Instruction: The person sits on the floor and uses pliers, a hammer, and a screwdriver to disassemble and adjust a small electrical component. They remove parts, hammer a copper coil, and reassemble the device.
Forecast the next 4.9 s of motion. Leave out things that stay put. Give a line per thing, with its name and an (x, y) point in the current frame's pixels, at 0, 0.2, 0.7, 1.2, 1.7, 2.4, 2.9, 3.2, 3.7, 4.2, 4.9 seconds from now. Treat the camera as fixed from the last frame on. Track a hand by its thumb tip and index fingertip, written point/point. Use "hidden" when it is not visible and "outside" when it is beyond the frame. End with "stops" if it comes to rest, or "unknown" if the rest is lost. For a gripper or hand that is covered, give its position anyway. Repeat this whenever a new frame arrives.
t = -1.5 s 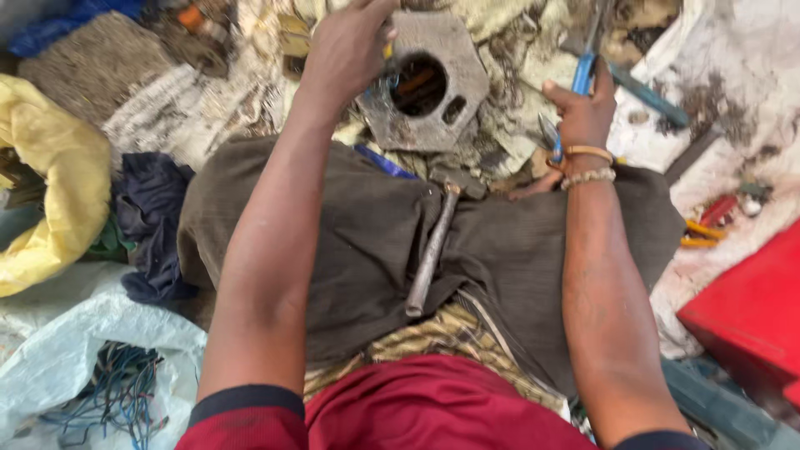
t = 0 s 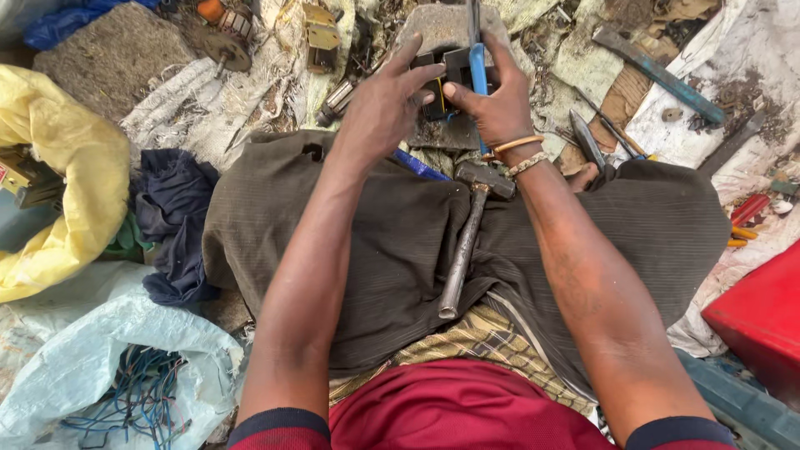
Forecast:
blue-handled cutting pliers: (476, 56) (468, 56) (466, 66) (493, 44) (527, 97) (491, 88) (502, 84) (489, 94) (492, 88) (606, 58) (678, 75)
black electrical switch block: (446, 82) (445, 81) (445, 82) (463, 80) (459, 80) (461, 83) (452, 79) (457, 74) stops
short yellow wire: (441, 98) (437, 99) (432, 108) (445, 96) (438, 63) (439, 62) (435, 42) (440, 41) (444, 29) (224, 64) hidden
left hand: (424, 96)/(436, 69) (430, 111)/(430, 79) (421, 123)/(420, 98) (451, 107)/(434, 96) (428, 60)/(428, 60) (428, 60)/(434, 55) (426, 50)/(428, 37) (429, 53)/(431, 42) (433, 45)/(436, 34) (224, 104)/(215, 83) (113, 395)/(95, 391)
right hand: (441, 91)/(480, 30) (436, 98)/(477, 36) (439, 94)/(485, 36) (468, 77)/(516, 17) (557, 146)/(559, 78) (551, 128)/(533, 60) (550, 134)/(542, 58) (541, 149)/(527, 70) (541, 134)/(531, 64) (599, 110)/(647, 46) (647, 110)/(720, 57)

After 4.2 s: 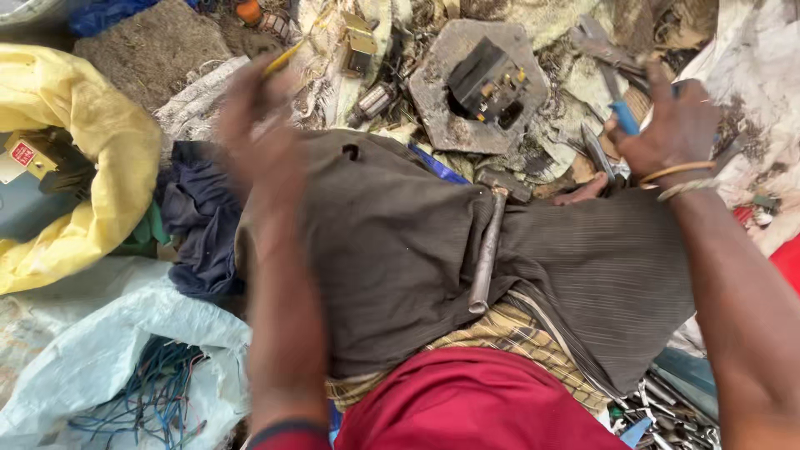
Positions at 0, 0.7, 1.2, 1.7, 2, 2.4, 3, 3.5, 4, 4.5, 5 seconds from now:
blue-handled cutting pliers: (622, 75) (676, 95) (713, 110) (684, 95) stops
black electrical switch block: (488, 82) (488, 82) (488, 82) (534, 63) (611, 31) (604, 40) stops
metal core with brass bracket: (359, 45) (359, 45) (359, 45) (356, 29) (421, 49) (481, 101) (474, 98) (474, 101) (475, 99) (473, 108) (471, 98)
left hand: (277, 96)/(273, 75) (119, 396)/(98, 393) (381, 66)/(352, 18) (367, 39)/(347, 27) (394, 31)/(401, 25) (456, 95)/(450, 85) (468, 128)/(465, 44) (465, 127)/(462, 55) (473, 130)/(459, 58) (462, 158)/(460, 65) (464, 139)/(459, 52)
right hand: (609, 124)/(652, 69) (646, 128)/(710, 83) (612, 115)/(650, 66) (503, 95)/(580, 27) (558, 75)/outside (466, 114)/(482, 92) (493, 85)/(476, 113) (483, 190)/(487, 179) (462, 273)/(467, 254) (463, 267)/(476, 240) (585, 165)/(605, 147)

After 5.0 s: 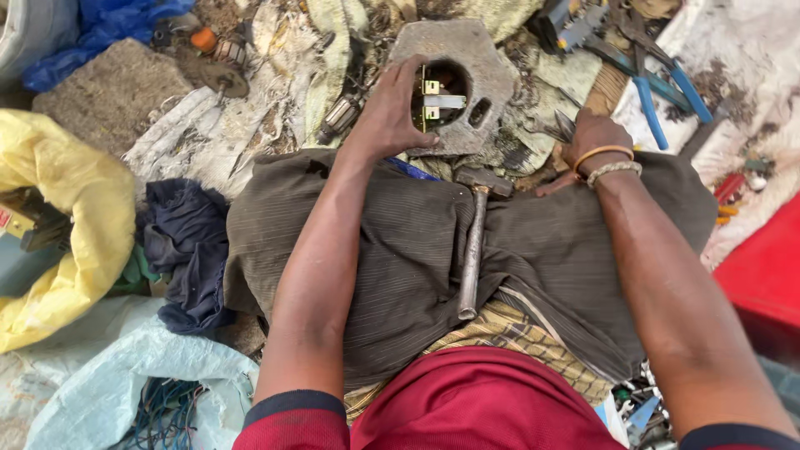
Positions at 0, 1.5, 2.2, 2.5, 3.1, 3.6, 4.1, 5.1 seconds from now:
metal core with brass bracket: (439, 100) (443, 83) (440, 71) (446, 73) (450, 64) (462, 71) (462, 100) (467, 93)
steel chisel: (568, 126) (665, 72) (541, 106) (558, 71) (522, 58) (504, 63) (497, 93) (492, 109)
left hand: (437, 142)/(420, 55) (414, 79)/(409, 81) (409, 70)/(405, 75) (412, 65)/(411, 65) (407, 73)/(412, 63) (435, 90)/(427, 83) (420, 116)/(427, 120) (429, 108)/(432, 107)
right hand: (568, 149)/(586, 128) (677, 68)/(687, 55) (546, 110)/(583, 87) (555, 77)/(600, 35) (516, 66)/(564, 22) (496, 71)/(535, 21) (490, 104)/(520, 63) (480, 114)/(482, 91)

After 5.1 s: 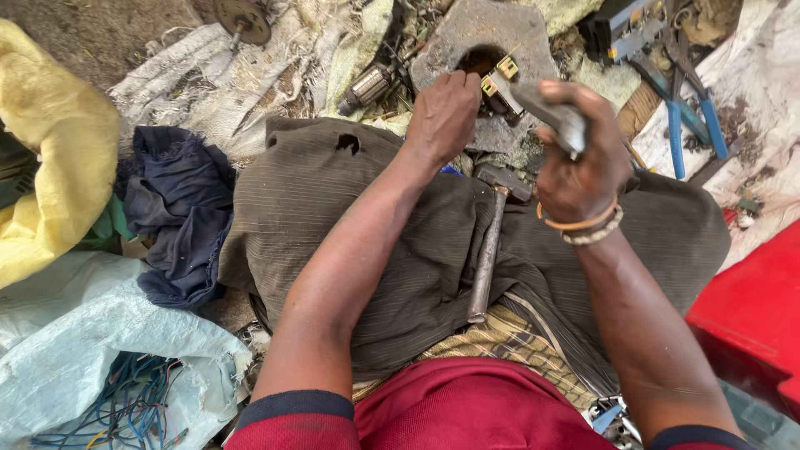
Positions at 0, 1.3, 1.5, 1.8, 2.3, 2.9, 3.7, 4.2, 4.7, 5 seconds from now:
metal core with brass bracket: (502, 85) (486, 84) (483, 84) (469, 46) (560, 142) (614, 174) (477, 184) hidden hidden hidden
steel chisel: (548, 112) (625, 63) (544, 98) (609, 90) (583, 95) stops
small copper coil: hidden hidden hidden hidden hidden hidden (459, 121) (476, 145) (515, 159) (505, 152)
left hand: (460, 94)/(464, 93) (441, 103)/(447, 92) (445, 98)/(452, 81) (445, 72)/(435, 80) (510, 124)/(500, 109) (477, 75)/(471, 72) (465, 150)/(440, 101) (483, 172)/(469, 112) (506, 145)/(509, 135) (496, 134)/(503, 135)
right hand: (533, 115)/(551, 92) (597, 75)/(638, 47) (539, 83)/(582, 52) (630, 84)/(673, 55) (600, 124)/(576, 104) (677, 163)/(645, 141) (506, 182)/(488, 153) (577, 214)/(562, 198) (523, 165)/(521, 136) (508, 159)/(512, 133)

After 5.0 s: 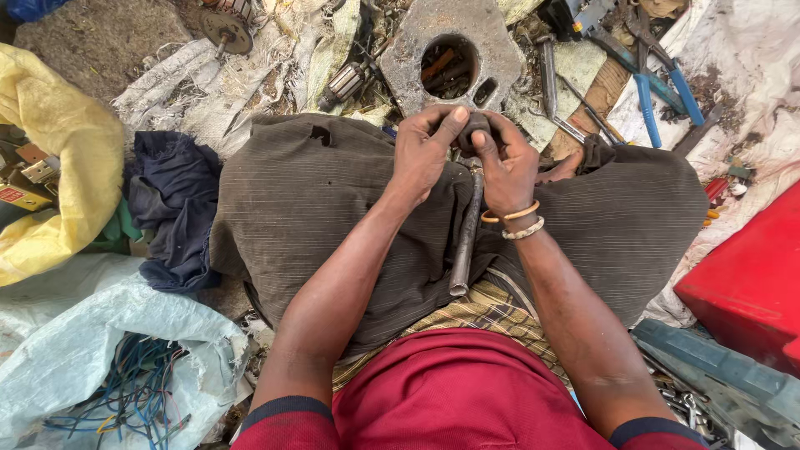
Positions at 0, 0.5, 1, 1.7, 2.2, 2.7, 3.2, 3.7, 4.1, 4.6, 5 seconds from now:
metal-handled hammer: (469, 228) (469, 228) (484, 218) (651, 145) (640, 161) (536, 163) (506, 153) (492, 149) (532, 159) (491, 152) (498, 150)
small copper coil: (472, 130) (442, 104) (440, 106) (459, 107) (460, 107) (466, 101) (452, 101) stops
left hand: (461, 113)/(471, 115) (457, 120)/(448, 85) (448, 118)/(444, 93) (452, 121)/(449, 94) (452, 119)/(449, 97) (462, 116)/(464, 90) (444, 110)/(444, 92) (448, 118)/(445, 92) (468, 117)/(465, 89) (470, 122)/(458, 79) (467, 121)/(451, 74)
right hand: (474, 134)/(478, 113) (488, 144)/(495, 132) (471, 219)/(487, 193) (557, 179)/(596, 151) (532, 181)/(549, 165) (516, 187)/(524, 178) (492, 169)/(514, 155) (488, 168)/(504, 159) (513, 177)/(518, 183) (483, 171)/(501, 169) (490, 169)/(499, 173)

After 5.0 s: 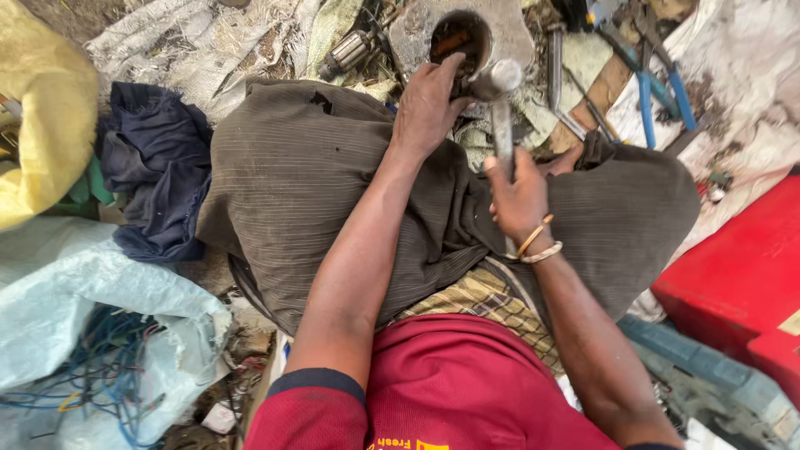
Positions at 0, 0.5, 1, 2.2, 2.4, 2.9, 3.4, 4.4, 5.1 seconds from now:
metal-handled hammer: (502, 138) (503, 168) (474, 177) (474, 177) (474, 177) (474, 177) (474, 177) (474, 177) (483, 165)
small copper coil: (462, 85) (485, 99) (520, 131) (499, 132) (505, 129) (514, 128) (512, 127) (504, 125) (466, 80)
left hand: (472, 105)/(460, 54) (497, 114)/(492, 93) (498, 127)/(491, 116) (503, 113)/(492, 111) (501, 114)/(488, 113) (200, 49)/(207, 50) (405, 86)/(382, 59) (501, 108)/(502, 101) (470, 100)/(462, 74)
right hand: (494, 155)/(501, 160) (533, 140)/(522, 138) (544, 131)/(528, 120) (513, 133)/(503, 117) (510, 137)/(514, 113) (508, 138)/(522, 112) (508, 138)/(523, 111) (511, 135)/(506, 111) (475, 151)/(519, 125)

